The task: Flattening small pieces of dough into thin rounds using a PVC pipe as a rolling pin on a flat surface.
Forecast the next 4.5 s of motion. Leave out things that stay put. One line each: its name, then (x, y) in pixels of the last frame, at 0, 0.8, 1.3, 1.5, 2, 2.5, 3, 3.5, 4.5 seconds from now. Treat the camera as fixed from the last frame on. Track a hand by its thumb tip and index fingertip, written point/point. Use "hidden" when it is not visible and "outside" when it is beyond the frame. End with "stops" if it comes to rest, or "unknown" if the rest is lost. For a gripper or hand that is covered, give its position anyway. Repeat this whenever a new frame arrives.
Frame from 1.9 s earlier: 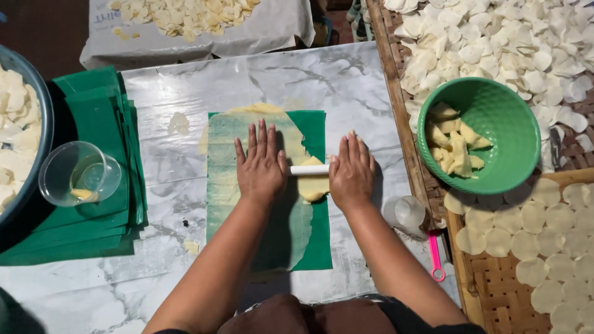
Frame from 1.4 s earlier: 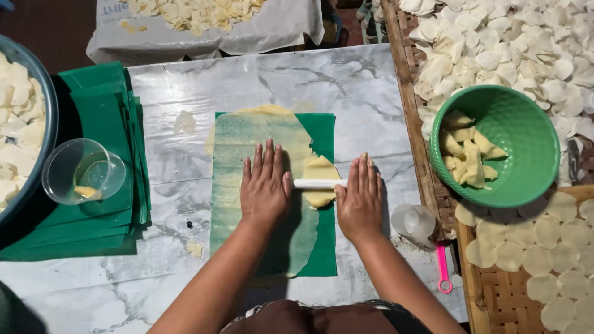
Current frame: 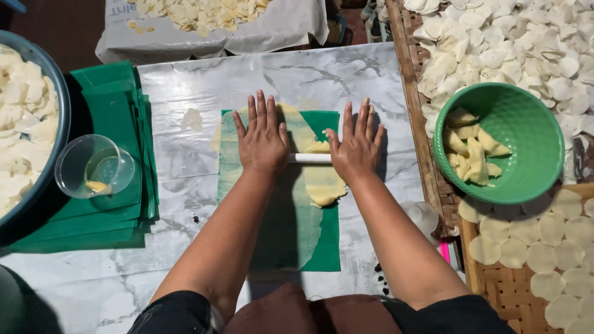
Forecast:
white PVC pipe: (310, 159) (325, 201) (325, 170) (323, 161) (318, 170) (326, 203) (328, 195) (325, 183) (321, 176)
pale yellow dough: (320, 174) (331, 184) (332, 180) (334, 176) (325, 181) (327, 180) (329, 179) (326, 170) (324, 165)
left hand: (281, 126)/(268, 96) (291, 211)/(288, 184) (298, 156)/(292, 129) (294, 135)/(283, 103) (291, 150)/(281, 122) (299, 180)/(296, 152) (299, 174)/(294, 142) (296, 156)/(288, 125) (293, 150)/(284, 120)
right hand: (327, 132)/(350, 104) (351, 212)/(363, 186) (347, 154)/(364, 130) (344, 133)/(358, 107) (335, 159)/(354, 128) (356, 190)/(361, 201) (357, 179)/(369, 152) (350, 155)/(366, 127) (345, 144)/(363, 115)

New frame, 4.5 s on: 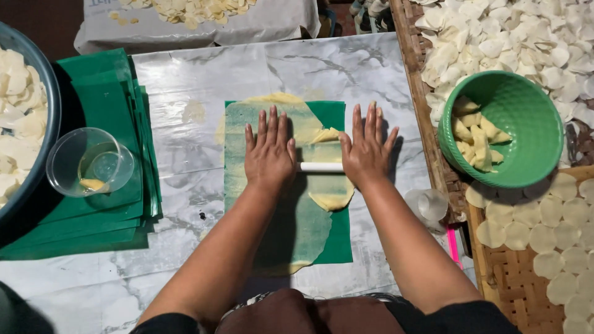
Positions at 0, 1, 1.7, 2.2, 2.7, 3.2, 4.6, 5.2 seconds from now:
white PVC pipe: (320, 167) (324, 194) (318, 194) (315, 186) (316, 200) (314, 193) (323, 218) (320, 212)
pale yellow dough: (323, 157) (324, 173) (319, 171) (316, 170) (315, 174) (312, 173) (315, 179) (312, 180)
left hand: (291, 142)/(281, 112) (286, 199)/(293, 183) (291, 175)/(282, 145) (286, 161)/(278, 133) (285, 160)/(270, 129) (286, 167)/(278, 135) (297, 193)/(289, 161) (293, 185)/(283, 153)
right hand: (343, 134)/(359, 105) (351, 204)/(348, 185) (340, 179)/(354, 154) (338, 166)/(354, 141) (350, 162)/(365, 140) (341, 169)/(354, 141) (346, 203)/(357, 175) (343, 195)/(357, 166)

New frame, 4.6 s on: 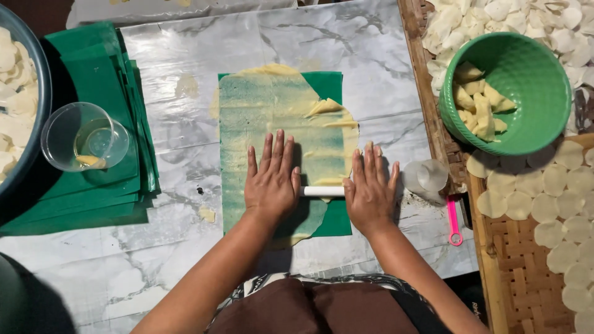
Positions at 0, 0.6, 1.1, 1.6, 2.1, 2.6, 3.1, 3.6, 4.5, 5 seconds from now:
white PVC pipe: (322, 191) (319, 186) (319, 195) (311, 166) (322, 194) (320, 173) (320, 195) (314, 180) (316, 199) (311, 180)
left hand: (296, 166)/(287, 133) (291, 158)/(280, 125) (290, 185)/(285, 153) (280, 137)/(266, 106) (292, 185)/(286, 157) (292, 138)/(282, 107) (292, 180)/(285, 149) (284, 164)/(273, 129) (285, 185)/(276, 156) (278, 146)/(261, 116)
right hand: (346, 176)/(358, 147) (344, 168)/(358, 138) (344, 192)/(359, 162) (332, 139)/(347, 107) (346, 205)/(347, 179) (344, 146)/(359, 117) (345, 189)/(361, 161) (338, 167)/(352, 138) (342, 186)/(356, 159) (333, 146)/(345, 115)

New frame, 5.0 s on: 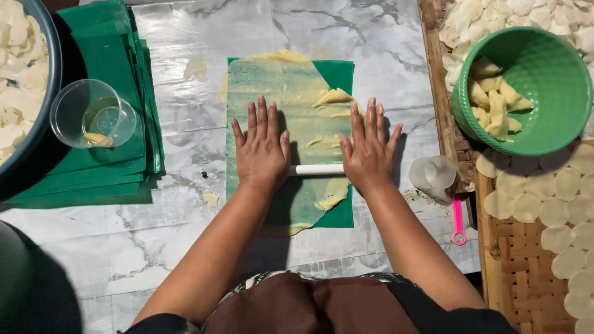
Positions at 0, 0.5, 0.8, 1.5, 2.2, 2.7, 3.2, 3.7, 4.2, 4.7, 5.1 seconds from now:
white PVC pipe: (316, 170) (321, 187) (319, 159) (312, 134) (317, 87) (315, 93) (316, 109) (315, 97) (313, 109) (318, 90) (317, 77)
left hand: (285, 134)/(268, 102) (275, 190)/(281, 175) (295, 163)/(286, 131) (285, 107)/(272, 72) (288, 75)/(289, 48) (286, 88)/(280, 54) (285, 116)/(279, 83) (286, 72)/(275, 38) (284, 103)/(281, 72) (288, 83)/(280, 49) (287, 64)/(278, 32)
right hand: (341, 136)/(356, 104) (359, 199)/(354, 177) (338, 169)/(358, 137) (331, 116)/(351, 82) (338, 93)/(353, 58) (334, 106)/(356, 69) (333, 127)/(357, 91) (335, 88)/(360, 55) (341, 121)/(340, 99) (336, 107)/(354, 69) (335, 77)/(357, 46)

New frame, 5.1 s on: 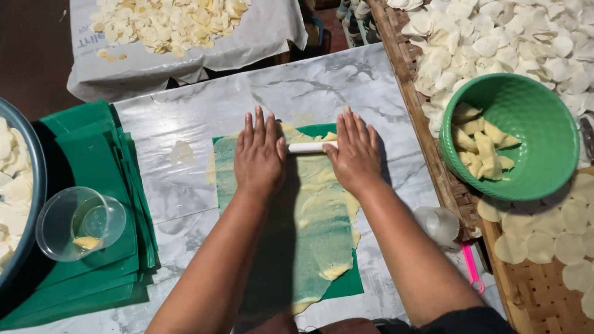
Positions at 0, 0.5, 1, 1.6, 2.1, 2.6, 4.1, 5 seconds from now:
white PVC pipe: (309, 148) (305, 142) (310, 153) (306, 154) (303, 134) (308, 153) (315, 227) (320, 225)
left hand: (279, 140)/(267, 115) (276, 123)/(262, 98) (283, 146)/(269, 118) (277, 142)/(264, 113) (269, 101)/(245, 77) (272, 120)/(252, 91) (283, 215)/(271, 184) (288, 202)/(271, 173)
right hand: (326, 145)/(342, 115) (321, 124)/(340, 96) (322, 153)/(347, 120) (317, 156)/(343, 121) (320, 98)/(333, 78) (339, 161)/(335, 145) (339, 214)/(351, 185) (339, 194)/(347, 165)

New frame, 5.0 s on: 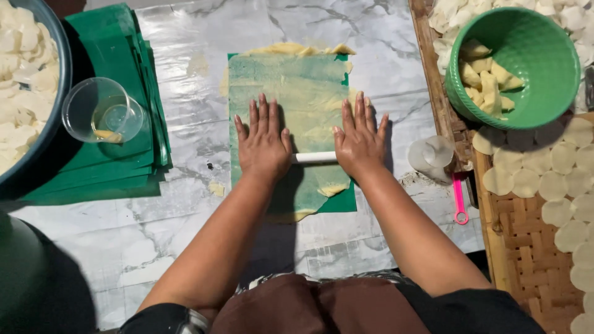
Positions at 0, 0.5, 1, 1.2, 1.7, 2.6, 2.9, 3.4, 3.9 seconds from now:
white PVC pipe: (315, 158) (320, 180) (328, 186) (329, 193) (315, 180) (313, 192) (309, 166) (310, 169) (310, 177)
pale yellow dough: (304, 131) (306, 137) (309, 137) (306, 141) (299, 136) (298, 142) (295, 142) (297, 142) (296, 134)
left hand: (285, 131)/(270, 100) (291, 174)/(281, 144) (299, 184)/(291, 157) (298, 198)/(295, 174) (283, 165)/(269, 141) (282, 173)/(271, 143) (278, 126)/(261, 98) (278, 133)/(259, 106) (280, 160)/(268, 131)
right hand: (336, 129)/(347, 101) (344, 169)/(352, 141) (358, 193)/(352, 167) (369, 202)/(357, 181) (337, 172)/(346, 141) (333, 189)/(340, 156) (330, 132)/(342, 99) (329, 137)/(340, 105) (327, 172)/(343, 138)

